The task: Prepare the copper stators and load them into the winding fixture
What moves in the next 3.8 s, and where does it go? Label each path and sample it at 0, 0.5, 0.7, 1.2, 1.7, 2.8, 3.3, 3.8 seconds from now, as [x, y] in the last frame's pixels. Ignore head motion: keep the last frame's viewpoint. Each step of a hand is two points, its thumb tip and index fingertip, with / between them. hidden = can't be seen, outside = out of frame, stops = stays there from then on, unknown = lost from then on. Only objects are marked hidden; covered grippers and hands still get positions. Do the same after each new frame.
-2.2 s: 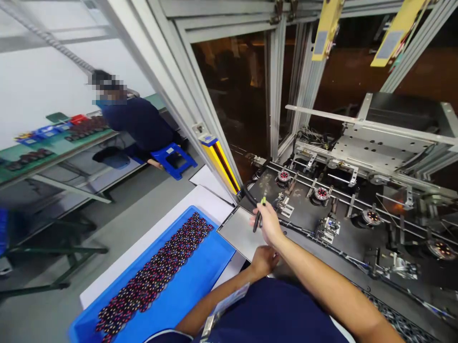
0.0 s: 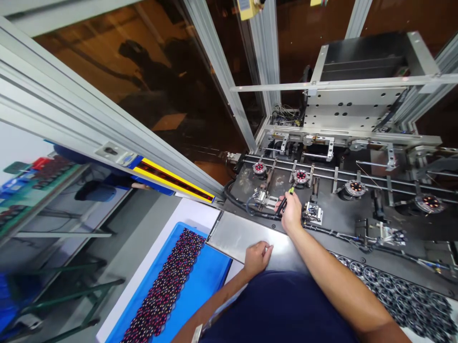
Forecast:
black and green handled wire cutters: [286, 199] [322, 242] [346, 220] [349, 214] [430, 261] [338, 293] [283, 255] [286, 253]
left hand: [272, 248]/[269, 247] [272, 248]/[268, 249] [271, 248]/[268, 251] [271, 247]/[268, 252] [271, 248]/[268, 252] [276, 256]/[275, 259] [282, 262]/[280, 257] [241, 199]/[240, 190]
right hand: [287, 189]/[284, 190] [321, 240]/[312, 226] [346, 218]/[341, 215] [353, 209]/[348, 210] [438, 266]/[411, 243] [345, 308]/[333, 275] [279, 272]/[282, 261] [331, 203]/[327, 194]

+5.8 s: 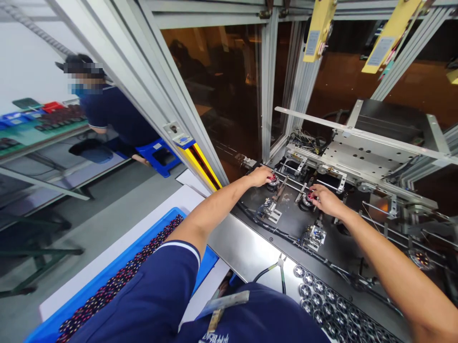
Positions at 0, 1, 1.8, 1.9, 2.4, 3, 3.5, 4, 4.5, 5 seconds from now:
red copper-wound stator: [272, 178] [242, 242] stops
red copper-wound stator: [310, 195] [253, 250] stops
copper-wound stator: [358, 228] [358, 228] [353, 227] [353, 227] [391, 246] [392, 279] [232, 258] [238, 251] stops
copper-wound stator: [420, 258] [427, 262] [410, 255] [410, 256] [407, 256] [420, 256] [253, 272] [249, 259] stops
black unwound stator core: hidden hidden hidden hidden hidden hidden hidden hidden [297, 316] [282, 300]
left hand: [276, 179]/[278, 173] [324, 230]/[329, 221] [349, 231]/[354, 226] [351, 231]/[354, 225] [383, 250]/[386, 248] [378, 282]/[398, 273] [237, 261]/[234, 252] [234, 272]/[230, 256] [275, 303]/[275, 283] [274, 302]/[283, 283]
right hand: [307, 197]/[308, 195] [427, 270]/[415, 257] [405, 261]/[407, 255] [405, 260]/[407, 255] [405, 258]/[407, 254] [429, 257]/[428, 260] [255, 274]/[251, 274] [306, 318]/[305, 311] [295, 319]/[293, 312] [283, 306]/[281, 300]

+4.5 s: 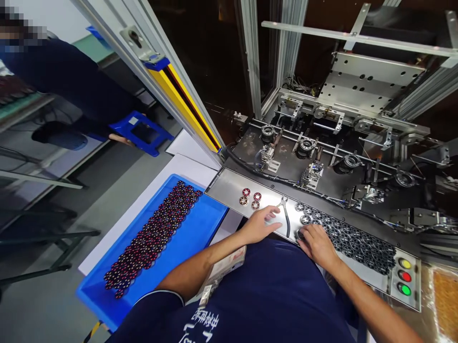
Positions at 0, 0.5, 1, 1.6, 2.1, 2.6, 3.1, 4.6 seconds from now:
black unwound stator core: [302, 234] [289, 213] [283, 209] [268, 124] [268, 129] stops
left hand: [283, 225]/[281, 213] [283, 211]/[289, 204] [281, 218]/[286, 203] [239, 185]/[236, 179] [239, 191]/[233, 182] [240, 191]/[234, 183] [239, 194]/[230, 183] [306, 233]/[308, 219]
right hand: [300, 236]/[298, 233] [291, 219]/[289, 210] [291, 212]/[288, 223] [271, 126]/[273, 132] [266, 132]/[266, 130] [265, 133]/[266, 131] [276, 139]/[268, 132] [316, 229]/[306, 229]

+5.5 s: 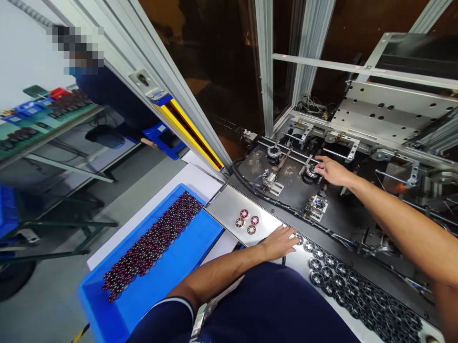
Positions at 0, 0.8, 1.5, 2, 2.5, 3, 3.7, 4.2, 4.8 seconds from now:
black unwound stator core: [296, 238] [287, 228] [305, 275] [318, 309] [364, 196] [362, 195] [362, 195] [365, 197] [365, 197]
black unwound stator core: hidden hidden hidden hidden hidden [307, 277] [305, 262] [310, 260] [317, 307]
left hand: [294, 253]/[297, 243] [288, 235]/[291, 226] [296, 289]/[297, 256] [313, 325]/[330, 312] [305, 291]/[312, 283] [309, 291]/[304, 279] [308, 275]/[306, 262] [308, 276]/[308, 251] [319, 331]/[325, 299]
right hand: [311, 171]/[312, 171] [306, 170]/[310, 171] [313, 281]/[311, 272] [323, 329]/[304, 323] [366, 193]/[365, 198] [364, 193]/[362, 200] [363, 196]/[359, 197] [377, 208]/[361, 194] [333, 321]/[316, 306]

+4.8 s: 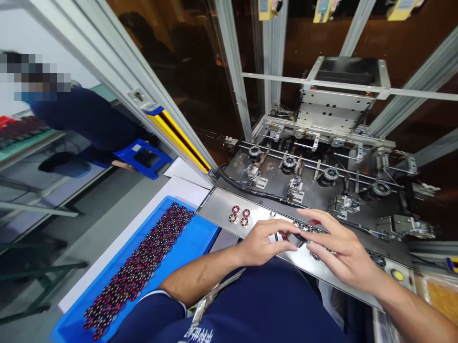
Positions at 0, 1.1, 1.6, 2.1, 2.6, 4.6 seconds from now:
black unwound stator core: [296, 239] [375, 192] [374, 191] [374, 191] [375, 192] [377, 187]
left hand: [299, 253]/[301, 234] [297, 257]/[301, 249] [295, 257]/[299, 250] [296, 258]/[299, 251] [296, 257]/[300, 250] [233, 210]/[229, 203]
right hand: [307, 244]/[294, 236] [380, 191]/[379, 189] [380, 191]/[375, 193] [375, 191]/[376, 192] [377, 193]/[375, 189] unknown

